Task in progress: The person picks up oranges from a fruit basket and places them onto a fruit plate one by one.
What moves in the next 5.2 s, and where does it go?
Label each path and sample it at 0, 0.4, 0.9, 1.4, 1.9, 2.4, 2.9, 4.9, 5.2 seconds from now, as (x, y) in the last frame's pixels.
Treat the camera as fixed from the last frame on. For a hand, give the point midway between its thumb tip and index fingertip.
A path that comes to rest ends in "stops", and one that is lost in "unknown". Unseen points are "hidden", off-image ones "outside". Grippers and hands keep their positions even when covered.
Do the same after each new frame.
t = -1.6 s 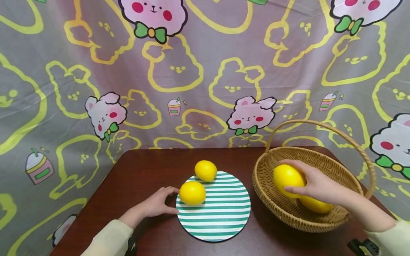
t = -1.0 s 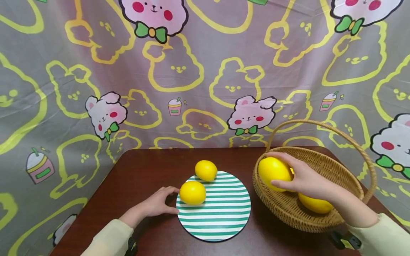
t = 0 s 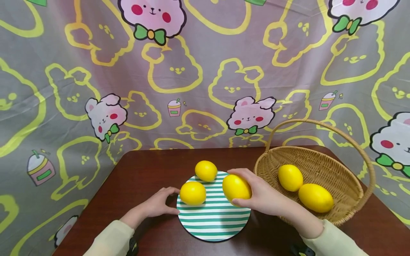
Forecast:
yellow orange: (237, 189) (226, 195) (222, 193) (221, 188) (220, 189) stops
right hand: (228, 187) (219, 193) (216, 191) (215, 187) (214, 187) (215, 185) (214, 185) (250, 175) (265, 172)

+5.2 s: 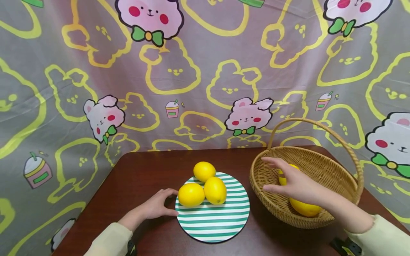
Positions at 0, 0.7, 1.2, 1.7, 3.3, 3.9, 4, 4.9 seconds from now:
yellow orange: (306, 202) (306, 202) (306, 202) (310, 200) (310, 195) (306, 189) (303, 188) (283, 186)
right hand: (263, 173) (287, 174) (292, 179) (301, 183) (302, 192) (298, 184) (295, 183) (275, 182)

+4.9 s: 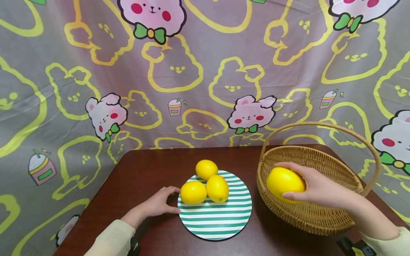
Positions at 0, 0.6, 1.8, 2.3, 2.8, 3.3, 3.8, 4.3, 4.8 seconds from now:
yellow orange: (286, 185) (266, 190) (228, 206) (216, 208) (209, 212) (207, 216) (206, 215) stops
right hand: (278, 181) (257, 188) (220, 204) (210, 206) (203, 212) stops

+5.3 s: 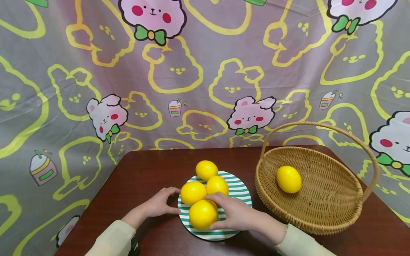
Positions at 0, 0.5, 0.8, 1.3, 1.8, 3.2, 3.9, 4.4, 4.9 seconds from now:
right hand: (206, 214) (217, 212) (223, 213) (242, 193) (264, 168) (283, 165) (280, 175) (282, 177) (279, 170)

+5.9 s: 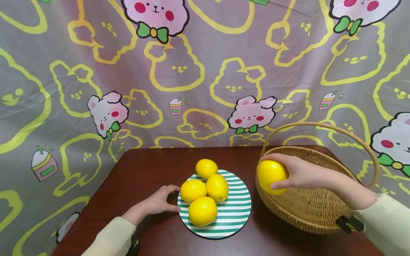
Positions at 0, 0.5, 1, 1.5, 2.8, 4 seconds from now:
yellow orange: (273, 176) (256, 186) (241, 198) (235, 207) (231, 210) (232, 209)
right hand: (266, 173) (249, 182) (235, 193) (229, 202) (225, 202) (226, 205)

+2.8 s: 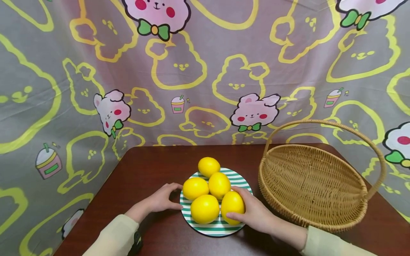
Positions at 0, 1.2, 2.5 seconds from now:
yellow orange: (233, 208) (234, 207) (242, 211)
right hand: (227, 201) (228, 204) (241, 182)

